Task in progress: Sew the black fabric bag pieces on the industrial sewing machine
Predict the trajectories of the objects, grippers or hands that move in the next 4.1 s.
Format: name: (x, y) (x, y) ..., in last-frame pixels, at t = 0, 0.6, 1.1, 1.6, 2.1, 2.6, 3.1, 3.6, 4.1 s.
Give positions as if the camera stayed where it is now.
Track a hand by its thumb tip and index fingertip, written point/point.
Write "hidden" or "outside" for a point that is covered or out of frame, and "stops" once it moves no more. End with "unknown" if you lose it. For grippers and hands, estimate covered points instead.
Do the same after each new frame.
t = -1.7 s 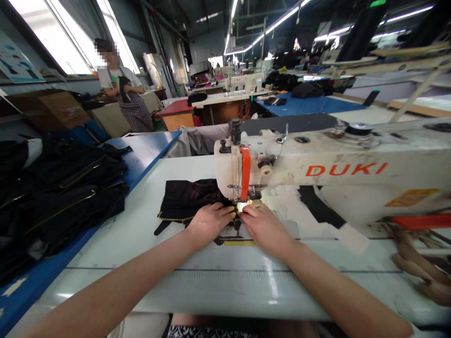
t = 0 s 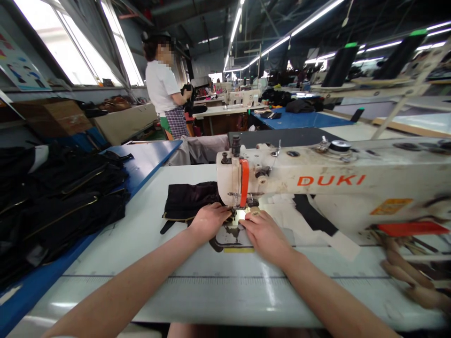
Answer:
black zippered fabric bag piece: (195, 204) (150, 263) outside outside outside (177, 278) (180, 279) (177, 286) (181, 277)
left hand: (228, 218)/(231, 215) (184, 264)/(189, 246) outside/(131, 329) outside (121, 278)/(115, 291) (208, 236)/(213, 235) (201, 236)/(204, 230) (200, 245)/(208, 247) (207, 239)/(205, 235)
right hand: (245, 227)/(239, 224) (205, 265)/(202, 261) (193, 264)/(194, 252) (187, 261)/(190, 253) (136, 262)/(114, 260) (208, 243)/(207, 252) (214, 240)/(210, 250) (214, 241)/(210, 253) (217, 239)/(211, 244)

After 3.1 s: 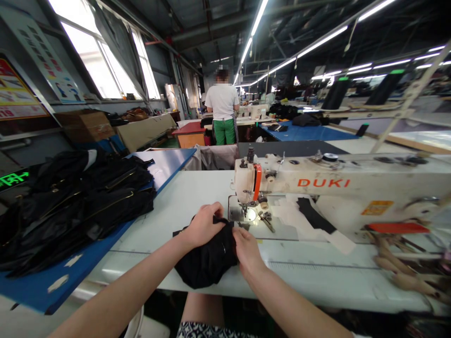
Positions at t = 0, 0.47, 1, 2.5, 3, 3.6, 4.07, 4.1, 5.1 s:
black zippered fabric bag piece: (206, 254) (205, 257) (206, 254) (207, 249) (205, 249) (216, 244) (217, 245) (217, 245) (215, 249)
left hand: (221, 224)/(224, 219) (222, 229)/(228, 231) (226, 227)/(223, 225) (229, 224)/(227, 222) (226, 224)/(225, 222) (238, 226)/(237, 223) (238, 226)/(237, 223) (238, 226)/(237, 223) (237, 231)/(238, 231)
right hand: (231, 228)/(228, 236) (232, 228)/(228, 237) (234, 228)/(228, 233) (258, 243)/(251, 242) (252, 239)/(243, 233) (254, 238)/(242, 234) (254, 237)/(244, 235) (254, 236)/(244, 234) (251, 234)/(243, 231)

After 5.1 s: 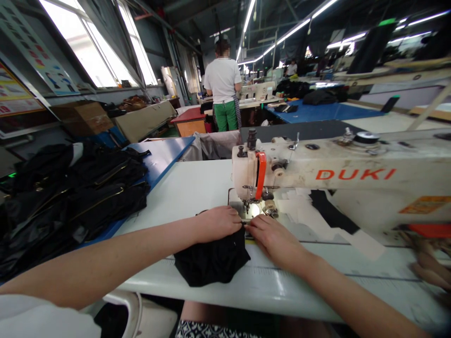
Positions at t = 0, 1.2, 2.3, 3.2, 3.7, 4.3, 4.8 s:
black zippered fabric bag piece: (211, 253) (215, 262) (218, 262) (216, 267) (204, 289) (190, 246) (201, 245)
left hand: (237, 231)/(239, 232) (236, 228)/(242, 229) (240, 226)/(235, 224) (239, 226)/(236, 225) (230, 242)/(226, 229) (215, 230)/(217, 224) (228, 224)/(230, 221)
right hand: (253, 235)/(244, 231) (252, 237)/(245, 236) (253, 238)/(245, 237) (254, 226)/(249, 224) (237, 238)/(230, 242) (225, 228)/(219, 235) (245, 248)/(238, 239)

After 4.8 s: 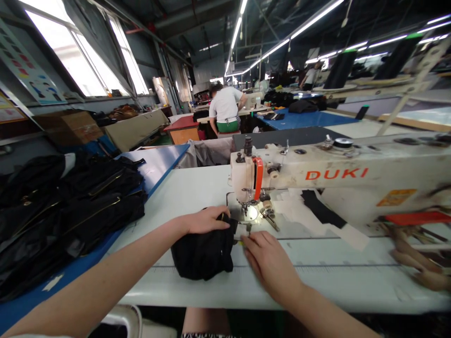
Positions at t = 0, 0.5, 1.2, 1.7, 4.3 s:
black zippered fabric bag piece: (204, 249) (215, 257) (219, 254) (221, 253) (224, 237)
left hand: (230, 226)/(230, 223) (239, 227)/(237, 225) (242, 224)/(239, 223) (242, 224)/(239, 222) unknown
right hand: (247, 249)/(239, 240) (250, 244)/(246, 240) (255, 240)/(248, 237) (257, 232)/(248, 233) (257, 221)/(252, 222)

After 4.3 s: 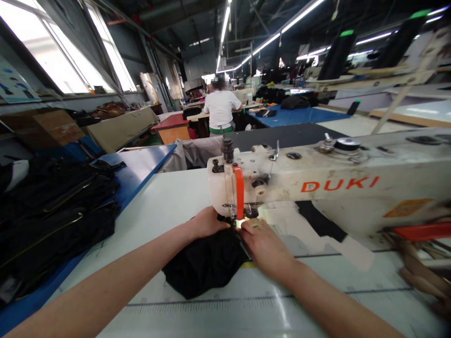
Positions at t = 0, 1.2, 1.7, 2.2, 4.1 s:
black zippered fabric bag piece: (205, 260) (207, 254) (181, 306) outside hidden
right hand: (245, 238)/(239, 238) (248, 239)/(242, 239) (240, 247)/(231, 245) (206, 333)/(197, 321) outside

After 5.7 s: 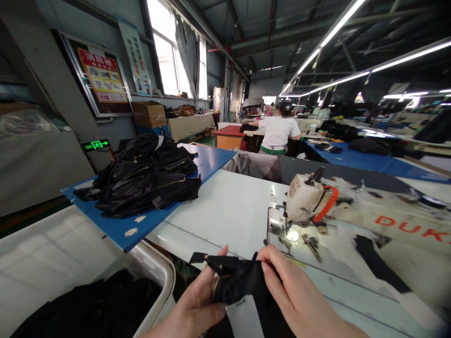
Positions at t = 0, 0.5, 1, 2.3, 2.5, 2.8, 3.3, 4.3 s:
black zippered fabric bag piece: (243, 300) (252, 322) (273, 327) (239, 305) (194, 247) (229, 238) (242, 241) (246, 239)
left hand: (230, 311)/(228, 253) (244, 295)/(250, 284) (266, 292)/(262, 287) (245, 251)/(245, 259) (238, 211)/(236, 217) (265, 230)/(264, 233) (280, 237)/(279, 238) (281, 236)/(276, 227)
right hand: (263, 265)/(260, 272) (262, 289)/(260, 302) (271, 301)/(274, 310) (250, 275)/(257, 290) (228, 228)/(226, 233) (257, 240)/(259, 243) (283, 261)/(281, 262) (287, 252)/(282, 253)

